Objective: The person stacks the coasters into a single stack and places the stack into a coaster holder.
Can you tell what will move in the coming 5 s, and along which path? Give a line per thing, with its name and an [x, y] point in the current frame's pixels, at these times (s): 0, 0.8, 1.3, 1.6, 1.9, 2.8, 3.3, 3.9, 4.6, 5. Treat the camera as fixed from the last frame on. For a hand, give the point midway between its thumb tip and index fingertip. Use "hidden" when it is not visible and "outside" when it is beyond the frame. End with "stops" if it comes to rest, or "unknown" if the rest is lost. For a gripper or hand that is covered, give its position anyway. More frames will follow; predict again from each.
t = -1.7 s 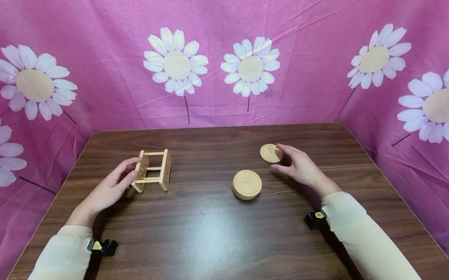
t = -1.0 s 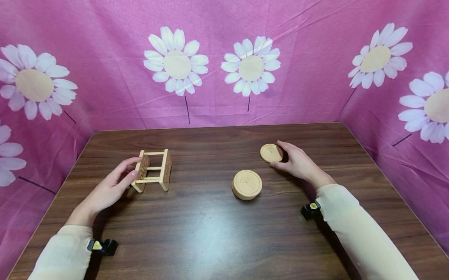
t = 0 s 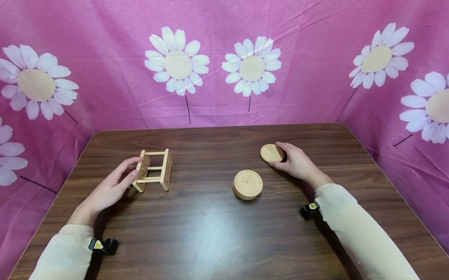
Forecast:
round wooden coaster: [272, 153] [273, 158] [269, 163] [266, 167] [264, 171] [254, 180] [250, 181] stops
left hand: [142, 166] [142, 166] [142, 166] [142, 167] [142, 166] [142, 167] [142, 166] [142, 167] [143, 165] [187, 179]
right hand: [279, 152] [282, 158] [278, 164] [275, 168] [272, 172] [261, 181] [257, 183] [257, 184] [263, 186] [261, 186]

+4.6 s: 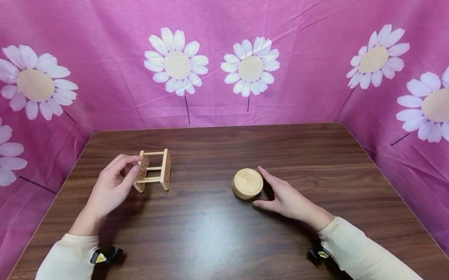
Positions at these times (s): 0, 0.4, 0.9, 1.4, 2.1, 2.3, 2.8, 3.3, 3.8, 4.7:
stack of round wooden coasters: [248, 184] [248, 184] [248, 184] [249, 184] [247, 182] [245, 182] [243, 183] [243, 181] [244, 176] [235, 171]
left hand: [143, 165] [187, 178] [226, 178] [251, 180] [252, 182] [248, 180] [243, 180] [240, 177] [238, 173] [228, 171]
right hand: [262, 185] [260, 185] [258, 184] [257, 183] [254, 183] [253, 184] [252, 186] [253, 185] [256, 179] [249, 170]

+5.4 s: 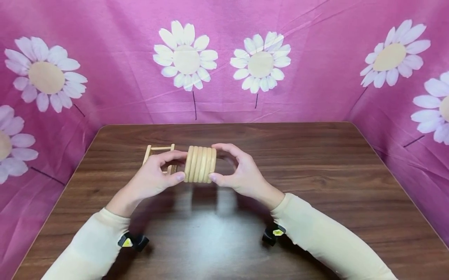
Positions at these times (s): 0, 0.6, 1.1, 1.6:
stack of round wooden coasters: [200, 164] [163, 158] [151, 156] [153, 156]
left hand: [191, 166] [157, 159] [146, 158] [147, 158]
right hand: [215, 162] [178, 154] [165, 152] [165, 153]

